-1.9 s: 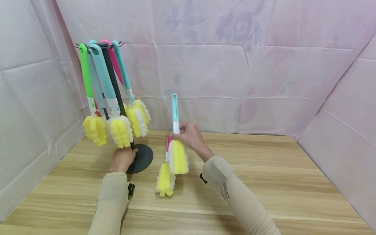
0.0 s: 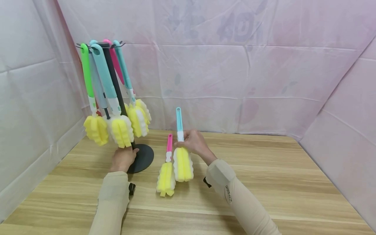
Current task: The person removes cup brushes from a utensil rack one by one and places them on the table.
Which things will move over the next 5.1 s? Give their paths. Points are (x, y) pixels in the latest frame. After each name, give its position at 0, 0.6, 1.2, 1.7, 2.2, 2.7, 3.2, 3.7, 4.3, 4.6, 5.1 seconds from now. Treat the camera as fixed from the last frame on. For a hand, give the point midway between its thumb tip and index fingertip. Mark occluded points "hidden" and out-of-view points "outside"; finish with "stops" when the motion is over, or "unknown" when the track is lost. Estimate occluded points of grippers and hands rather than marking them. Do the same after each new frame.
small yellow sponge brush with slim blue handle: (181, 145) (182, 149) (183, 154) (183, 155) (183, 156) (183, 158) (183, 160) stops
right hand: (183, 145) (185, 149) (186, 155) (186, 156) (186, 157) (186, 159) (186, 162) (186, 162) (186, 161) (186, 161) (186, 158)

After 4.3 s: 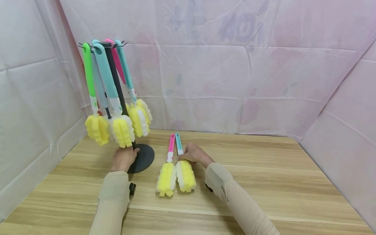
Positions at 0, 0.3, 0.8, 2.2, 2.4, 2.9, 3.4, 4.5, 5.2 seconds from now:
right hand: (186, 162) (187, 161) (187, 158) (182, 146) (181, 144) (177, 140) (175, 138) (169, 134) (165, 131)

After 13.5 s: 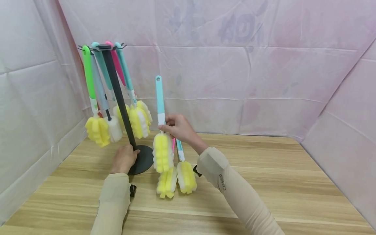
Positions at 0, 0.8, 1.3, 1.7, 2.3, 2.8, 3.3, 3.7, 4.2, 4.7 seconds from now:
large yellow sponge brush with wide light blue handle: (162, 124) (166, 126) (169, 127) (175, 129) (179, 131) (184, 134) (187, 138) (188, 140) (190, 142) (191, 145)
right hand: (165, 129) (170, 130) (172, 129) (178, 131) (183, 133) (187, 136) (190, 139) (192, 141) (193, 141) (195, 145)

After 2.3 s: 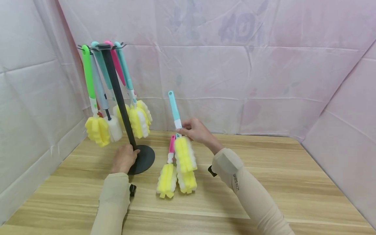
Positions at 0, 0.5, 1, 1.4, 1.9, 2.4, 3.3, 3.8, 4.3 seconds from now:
large yellow sponge brush with wide light blue handle: (179, 131) (184, 134) (187, 137) (188, 139) (190, 141) (192, 145) (192, 148) (191, 152) (191, 155)
right hand: (183, 133) (187, 135) (190, 139) (192, 141) (193, 141) (195, 145) (195, 148) (194, 151) (195, 155)

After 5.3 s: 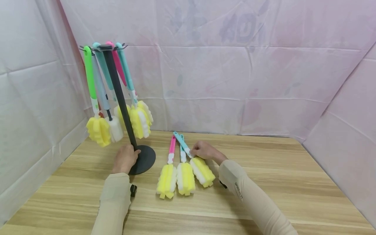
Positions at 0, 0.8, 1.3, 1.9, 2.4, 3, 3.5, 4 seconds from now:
right hand: (199, 156) (196, 145) (192, 140) (189, 136) (186, 133) (183, 130) (180, 127) (176, 123)

